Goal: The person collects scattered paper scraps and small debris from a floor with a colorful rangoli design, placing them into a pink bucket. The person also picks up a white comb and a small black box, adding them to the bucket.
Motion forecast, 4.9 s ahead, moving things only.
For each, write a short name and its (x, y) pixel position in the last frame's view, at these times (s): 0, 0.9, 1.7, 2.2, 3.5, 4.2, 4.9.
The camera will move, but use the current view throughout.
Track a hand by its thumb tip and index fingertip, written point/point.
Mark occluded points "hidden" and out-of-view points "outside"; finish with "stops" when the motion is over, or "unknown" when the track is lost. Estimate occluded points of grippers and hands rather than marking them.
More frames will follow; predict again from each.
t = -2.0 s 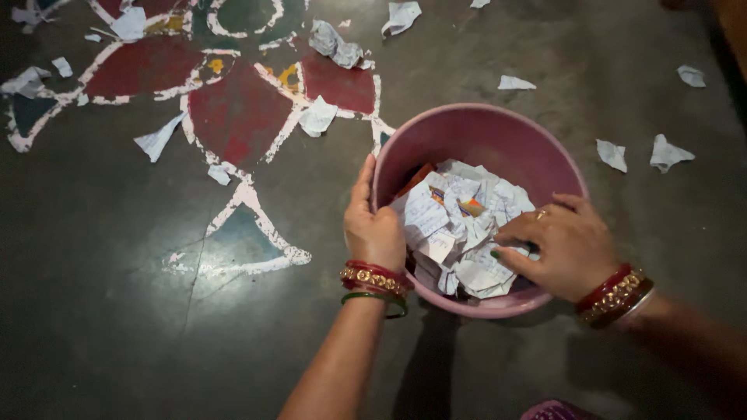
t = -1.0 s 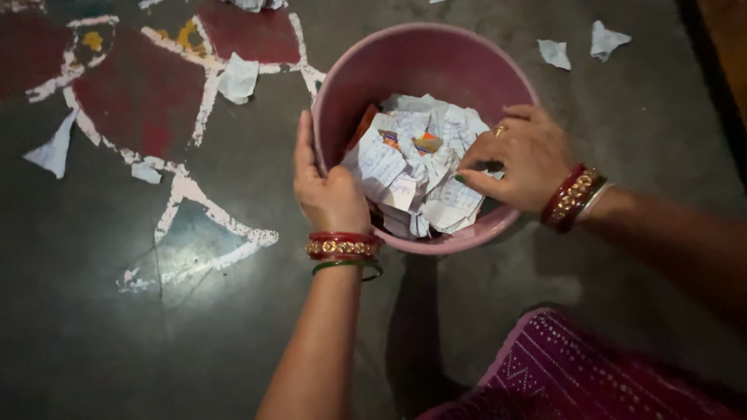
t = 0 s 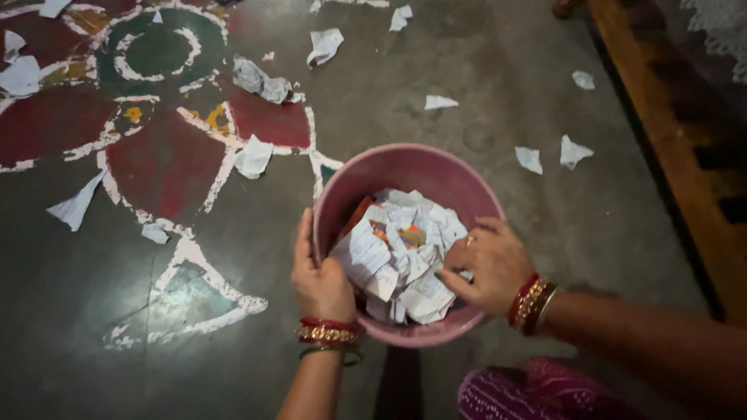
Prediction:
pink bucket: (409, 245) (420, 243) (498, 175) (501, 175) stops
white paper scrap: (529, 160) (529, 160) (537, 150) (545, 151) (504, 197) hidden hidden
pointed white paper scrap: (573, 152) (573, 152) (573, 152) (573, 152) (562, 156) (534, 177) hidden
left hand: (324, 263)/(306, 209) (329, 259)/(309, 209) (427, 204)/(404, 158) (430, 204)/(408, 154) (430, 201)/(411, 149) (432, 199)/(410, 147) (421, 209)/(392, 164)
right hand: (443, 278)/(447, 269) (459, 271)/(453, 269) (535, 175)/(533, 162) (541, 179)/(539, 162) (562, 175)/(562, 162) (546, 208)/(536, 194) (545, 204)/(535, 193)

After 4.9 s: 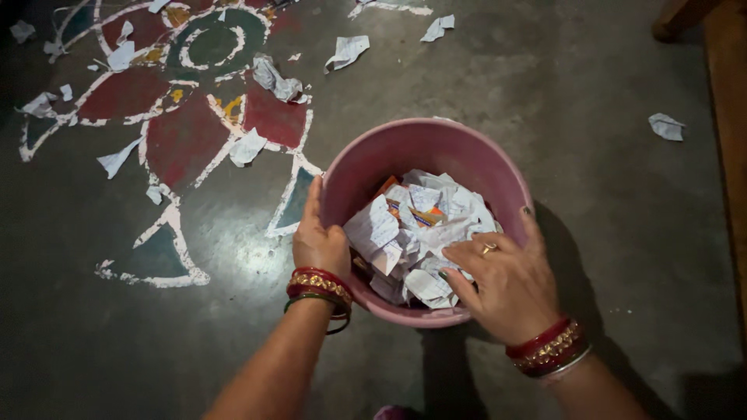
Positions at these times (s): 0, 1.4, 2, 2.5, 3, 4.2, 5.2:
pink bucket: (426, 222) (469, 192) (473, 187) (424, 166) (364, 151) (353, 160) (364, 154)
small crumpled paper scrap: (666, 127) (666, 127) (666, 127) (666, 127) (666, 127) (664, 123) (413, 95)
left hand: (329, 237)/(315, 183) (377, 181)/(377, 123) (381, 175)/(381, 122) (344, 160)/(337, 110) (289, 157)/(272, 106) (279, 170)/(263, 118) (285, 163)/(267, 113)
right hand: (447, 272)/(447, 255) (522, 244)/(529, 203) (526, 239)/(529, 201) (473, 219)/(479, 178) (421, 194)/(425, 163) (616, 140)/(640, 131) (452, 163)/(437, 120)

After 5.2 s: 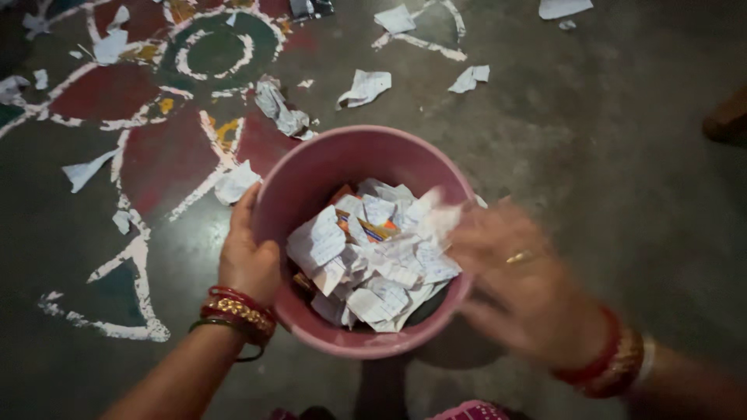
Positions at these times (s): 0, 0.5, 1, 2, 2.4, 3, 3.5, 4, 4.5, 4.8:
pink bucket: (364, 241) (325, 225) (323, 219) (323, 214) (320, 215) (210, 216) (122, 213) (88, 212) stops
narrow white paper scrap: (481, 202) (481, 202) (457, 192) (334, 228) (315, 235) hidden hidden hidden hidden hidden
squarish white paper scrap: (236, 183) (236, 183) (236, 183) (236, 183) (236, 183) (236, 183) (236, 183) (236, 183) (254, 175) (235, 167)
left hand: (268, 243)/(255, 180) (226, 235)/(212, 179) (221, 231)/(205, 177) (219, 230)/(203, 175) (214, 229)/(203, 178) (98, 243)/(72, 193) (18, 262)/outside outside outside outside
right hand: (468, 305)/(458, 252) (465, 176)/(460, 164) (460, 231)/(456, 201) (357, 236)/(352, 225) (346, 240)/(335, 220) (333, 214)/(317, 199) (319, 247)/(316, 231) (271, 233)/(267, 213) (253, 230)/(246, 220) (217, 204)/(213, 190)

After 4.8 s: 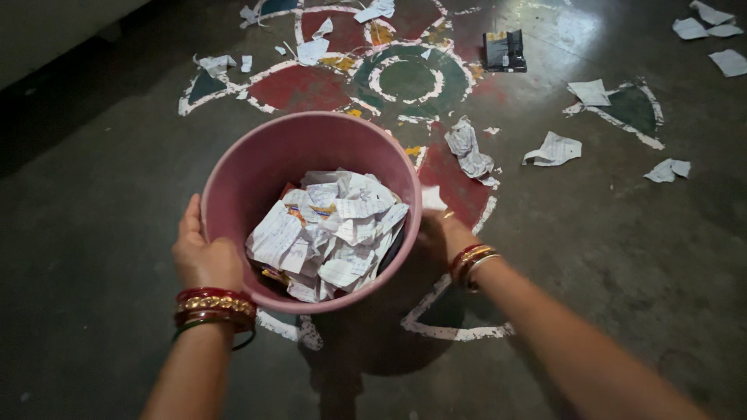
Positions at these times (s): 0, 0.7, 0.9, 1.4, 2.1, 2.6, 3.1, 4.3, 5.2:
pink bucket: (312, 211) (351, 187) (351, 184) (348, 183) (350, 183) (350, 181) (357, 195) (355, 194) (374, 174)
squarish white paper scrap: (433, 199) (382, 194) stops
large crumpled paper wad: (468, 149) (468, 149) (468, 149) (468, 149) (468, 149) (468, 149) (464, 138) (459, 112) (459, 112)
tiny white paper scrap: (490, 182) (490, 182) (490, 182) (490, 182) (490, 182) (490, 182) (490, 182) (490, 182) (491, 201)
left hand: (219, 239)/(194, 193) (267, 212)/(239, 167) (278, 205)/(249, 161) (278, 205)/(249, 166) (276, 205)/(246, 167) (270, 210)/(243, 166) (267, 214)/(240, 170) (268, 215)/(240, 170) (290, 196)/(265, 153)
right hand: (411, 232)/(403, 216) (398, 245)/(393, 237) (399, 241)/(390, 234) (395, 272)/(377, 226) (404, 270)/(394, 244) (400, 263)/(387, 236) (462, 152)/(461, 139) (399, 201)/(395, 178) (489, 203)/(485, 185)

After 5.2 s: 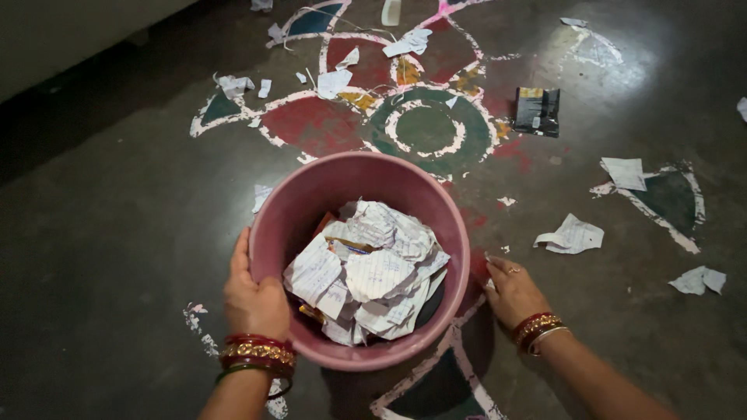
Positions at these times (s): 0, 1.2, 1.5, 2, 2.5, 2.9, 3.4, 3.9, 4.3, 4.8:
pink bucket: (360, 260) (434, 231) (439, 229) (467, 223) (473, 221) (474, 217) (467, 208) (426, 208) (389, 180) (372, 170)
curled lined paper scrap: (572, 236) (572, 236) (577, 232) (587, 233) (515, 183) (515, 183) (515, 183) hidden hidden hidden
left hand: (264, 279)/(246, 227) (345, 244)/(328, 190) (349, 240)/(334, 189) (375, 231)/(362, 179) (380, 227)/(368, 173) (377, 225)/(365, 174) (373, 223)/(354, 174) (325, 207)/(320, 161) (304, 177)/(298, 136) (292, 172)/(282, 133)
right hand: (488, 285)/(487, 262) (562, 241)/(554, 216) (547, 254)/(542, 235) (583, 240)/(577, 229) (497, 250)/(490, 220) (485, 241)/(488, 218) (483, 232)/(484, 216) (418, 325)/(401, 269) (374, 284)/(377, 259) (373, 273)/(362, 250)

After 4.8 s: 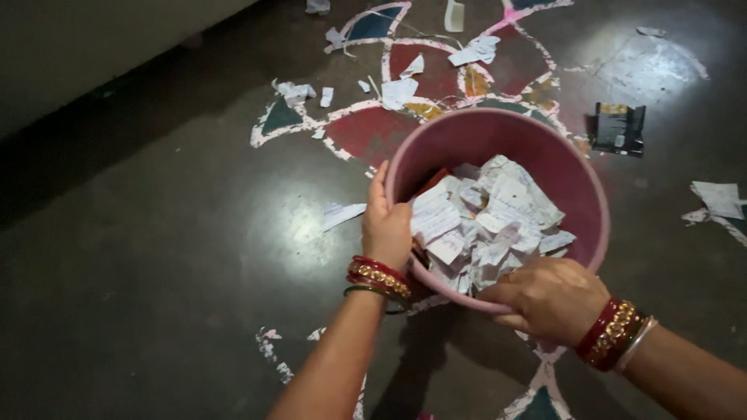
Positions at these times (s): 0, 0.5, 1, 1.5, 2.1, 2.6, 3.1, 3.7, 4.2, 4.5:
pink bucket: (497, 210) (492, 209) (487, 206) (487, 205) (486, 204) (486, 203) (485, 201) (486, 202) (484, 198) (576, 223)
small white paper scrap: hidden hidden (369, 299) (443, 212) hidden hidden hidden hidden hidden hidden
triangular paper scrap: (341, 215) (341, 215) (341, 215) (341, 215) (350, 214) (338, 101) (443, 194) hidden hidden hidden
left hand: (402, 208)/(387, 163) (379, 234)/(380, 210) (368, 278)/(366, 276) (453, 208)/(454, 192) (365, 253)/(353, 224) (378, 168)/(371, 135) (465, 229)/(460, 212) (458, 233)/(443, 243) (479, 232)/(458, 237) (570, 308)/(535, 293)
right hand: (500, 325)/(481, 296) (484, 309)/(500, 290) (474, 303)/(493, 289) (469, 305)/(495, 288) (471, 299)/(491, 286) (468, 299)/(491, 284) (470, 301)/(490, 286) (473, 300)/(489, 283) (472, 306)/(497, 286) (572, 333)/(589, 313)

